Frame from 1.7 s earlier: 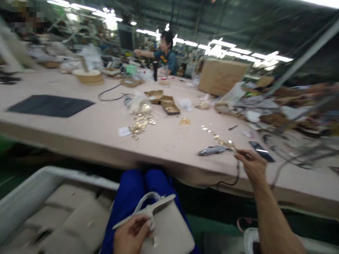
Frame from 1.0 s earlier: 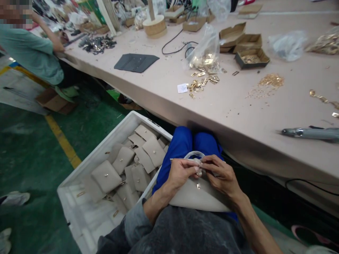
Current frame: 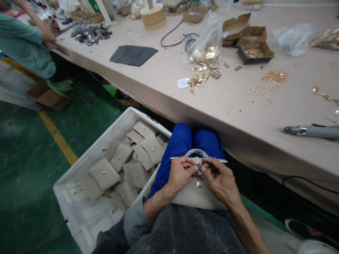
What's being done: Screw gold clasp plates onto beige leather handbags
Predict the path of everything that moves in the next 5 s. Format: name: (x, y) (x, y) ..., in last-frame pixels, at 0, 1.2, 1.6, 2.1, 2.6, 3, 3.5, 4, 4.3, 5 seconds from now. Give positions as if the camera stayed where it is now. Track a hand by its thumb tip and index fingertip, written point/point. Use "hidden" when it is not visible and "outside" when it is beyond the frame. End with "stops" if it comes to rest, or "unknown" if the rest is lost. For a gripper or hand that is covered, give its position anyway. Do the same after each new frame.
left hand: (200, 168)/(197, 166) (197, 170)/(196, 167) (197, 170)/(196, 167) (198, 167)/(194, 166) (201, 166)/(200, 171) (205, 167)/(200, 173) (206, 166)/(201, 170) (207, 166)/(202, 170) (206, 166)/(201, 169) (201, 161)/(203, 169)
right hand: (203, 168)/(202, 161) (198, 166)/(196, 164) (199, 167)/(197, 166) (198, 170)/(201, 173) (198, 174)/(199, 182) (198, 175)/(199, 183) (200, 174)/(203, 180) (202, 175)/(204, 175) (201, 175)/(202, 174) (203, 161)/(200, 163)

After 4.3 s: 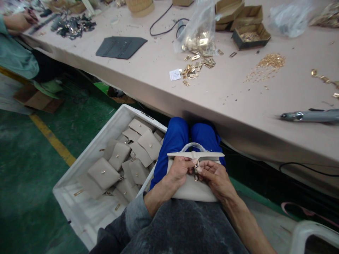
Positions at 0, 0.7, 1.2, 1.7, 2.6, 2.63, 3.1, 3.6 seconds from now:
beige leather handbag: (195, 179) (195, 181) (194, 180) (196, 179) (194, 178) (195, 177) (185, 154) (182, 150)
gold clasp plate: (197, 164) (195, 156) (195, 150) (196, 147) (197, 145) (197, 145) (192, 141) (186, 137)
left hand: (201, 160)/(197, 162) (196, 155)/(199, 162) (197, 153)/(199, 149) (196, 146)/(194, 145) (198, 143)/(198, 147) (198, 143)/(198, 148) (192, 137)/(194, 148) (189, 137)/(189, 144)
right hand: (197, 169)/(198, 168) (198, 155)/(195, 157) (194, 145)/(197, 151) (194, 139)/(195, 144) (193, 137)/(194, 143) (192, 137)/(194, 143) (188, 134)/(190, 140) (194, 76)/(195, 74)

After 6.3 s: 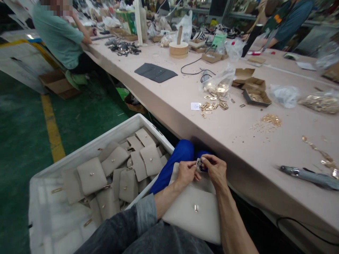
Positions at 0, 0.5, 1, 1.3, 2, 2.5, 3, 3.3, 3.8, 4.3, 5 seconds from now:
beige leather handbag: (195, 207) (194, 208) (193, 207) (194, 207) (194, 207) (194, 208) (194, 208) (193, 208) (203, 189) (205, 188) (208, 185)
grey corded electric screwdriver: (311, 177) (311, 177) (311, 177) (311, 177) (311, 177) (311, 177) (311, 177) (311, 177) (311, 177) (314, 172) (318, 165)
right hand: (202, 157)/(202, 157) (199, 160)/(199, 160) (199, 160)/(198, 159) (198, 160)/(198, 159) (199, 161)/(198, 159) (199, 162)/(197, 160) (199, 163)/(196, 161) (199, 162)/(196, 161) (265, 159)/(266, 156) unknown

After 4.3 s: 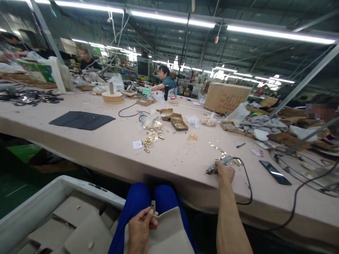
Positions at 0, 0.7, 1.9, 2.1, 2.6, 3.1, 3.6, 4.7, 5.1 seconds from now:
beige leather handbag: (164, 235) (167, 228) stops
grey corded electric screwdriver: (221, 164) (219, 159) (219, 155) (219, 154) (219, 154) (220, 155) (222, 156) stops

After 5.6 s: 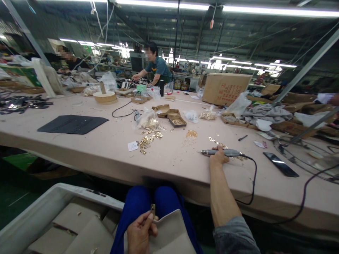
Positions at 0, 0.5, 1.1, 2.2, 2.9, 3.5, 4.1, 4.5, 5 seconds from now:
beige leather handbag: (167, 234) (167, 234) (169, 249) outside outside outside outside outside outside
gold slotted backing plate: (153, 210) (153, 209) (155, 214) (159, 222) (159, 223) (159, 222) (159, 224) stops
grey corded electric screwdriver: (222, 152) (222, 152) (223, 161) (188, 195) (185, 197) (186, 197) (182, 203) (172, 206) (177, 207)
left hand: (155, 213)/(155, 212) (156, 213)/(155, 212) (156, 216)/(157, 217) (159, 225)/(161, 225) (159, 225)/(161, 227) (158, 226)/(161, 228) (160, 227)/(161, 229) (160, 228)/(162, 233) (161, 230)/(162, 229)
right hand: (219, 145)/(223, 151) (218, 146)/(223, 150) (219, 151)/(225, 157) (175, 186)/(182, 183) (170, 190)/(179, 185) (173, 189)/(179, 185) (165, 195)/(173, 192) (151, 205)/(159, 201) (157, 200)/(165, 196)

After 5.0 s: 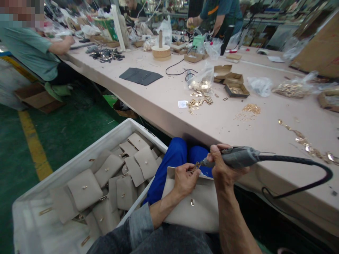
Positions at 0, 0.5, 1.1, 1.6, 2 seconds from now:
grey corded electric screwdriver: (231, 157) (239, 159) (234, 160) (237, 160) (238, 160)
right hand: (213, 145)/(218, 147) (220, 146)/(226, 148) (216, 146)/(221, 148) (216, 147)/(223, 149) (218, 147)/(225, 148)

